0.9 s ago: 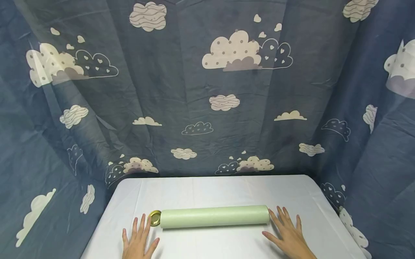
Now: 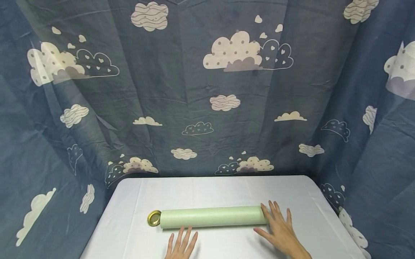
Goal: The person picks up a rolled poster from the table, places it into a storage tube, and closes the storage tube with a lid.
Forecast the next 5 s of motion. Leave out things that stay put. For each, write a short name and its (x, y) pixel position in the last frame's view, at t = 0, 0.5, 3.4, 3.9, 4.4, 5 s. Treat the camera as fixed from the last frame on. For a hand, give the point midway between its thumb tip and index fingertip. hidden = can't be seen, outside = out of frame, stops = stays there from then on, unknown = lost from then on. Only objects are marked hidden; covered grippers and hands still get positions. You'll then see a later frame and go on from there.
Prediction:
light green storage tube: (215, 217) (215, 217) (216, 216) (226, 220) (244, 218) (260, 217)
white rolled poster: hidden hidden hidden hidden (178, 252) (152, 234)
left hand: (207, 247) (225, 255) unknown
right hand: (263, 214) (250, 212) (233, 215) (242, 218) (259, 219) (274, 220)

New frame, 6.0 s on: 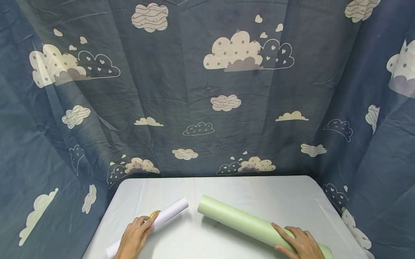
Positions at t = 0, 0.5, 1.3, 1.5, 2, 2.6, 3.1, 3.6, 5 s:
light green storage tube: (261, 230) (256, 230) (252, 229) (251, 230) (247, 233) (245, 238) (238, 241) stops
white rolled poster: (149, 227) (153, 225) (155, 226) (155, 226) (155, 227) (159, 228) (167, 230) (167, 232) (165, 221)
left hand: (162, 220) (167, 218) (168, 219) (167, 218) (166, 221) (168, 223) (175, 226) (178, 225) (136, 207)
right hand: (277, 233) (273, 233) (268, 232) (267, 233) (264, 235) (261, 238) (257, 241) stops

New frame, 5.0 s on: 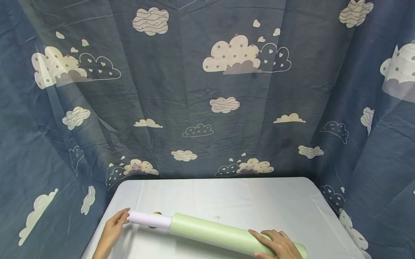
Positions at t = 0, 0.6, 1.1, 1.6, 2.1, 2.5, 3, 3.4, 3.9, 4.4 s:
light green storage tube: (237, 239) (236, 240) (237, 240) (236, 240) (235, 241) (233, 242) (232, 243) (230, 244) (233, 243) (234, 244)
white rolled poster: (163, 222) (163, 224) (163, 228) (162, 229) (163, 232) (165, 232) hidden hidden hidden hidden
left hand: (135, 208) (142, 211) (148, 216) (156, 219) (163, 223) (171, 226) (174, 227) (174, 231) (166, 232) (161, 221)

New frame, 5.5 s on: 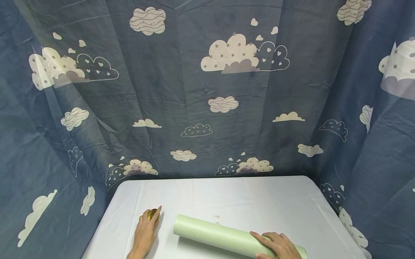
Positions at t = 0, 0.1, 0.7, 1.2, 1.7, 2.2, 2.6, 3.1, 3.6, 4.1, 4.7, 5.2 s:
light green storage tube: (239, 241) (239, 241) (241, 238) (236, 241) (235, 243) (232, 245) (227, 246) (229, 247) (228, 249) (227, 251) (220, 250) (215, 243)
round gold lid: (153, 214) (152, 214) (161, 219) (169, 225) (170, 228) hidden hidden hidden hidden hidden hidden hidden
left hand: (167, 213) (167, 213) (169, 210) (176, 216) (180, 218) (176, 223) (170, 232) (173, 233) (173, 235) (174, 240) (175, 236) (176, 241)
right hand: (257, 241) (257, 241) (258, 237) (254, 239) (254, 242) (251, 242) (247, 242) (248, 244) (249, 245) (247, 250) (246, 250) (258, 237)

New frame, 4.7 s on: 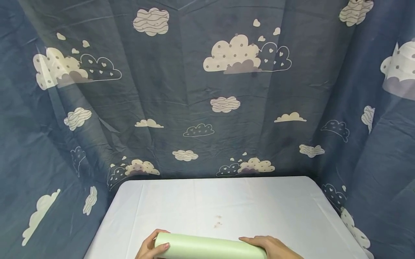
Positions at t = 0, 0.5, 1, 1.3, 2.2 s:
light green storage tube: (222, 250) (217, 243) (216, 233) stops
left hand: (177, 236) (178, 240) (182, 230) stops
right hand: (248, 250) (260, 237) (255, 230) (252, 228) (251, 228)

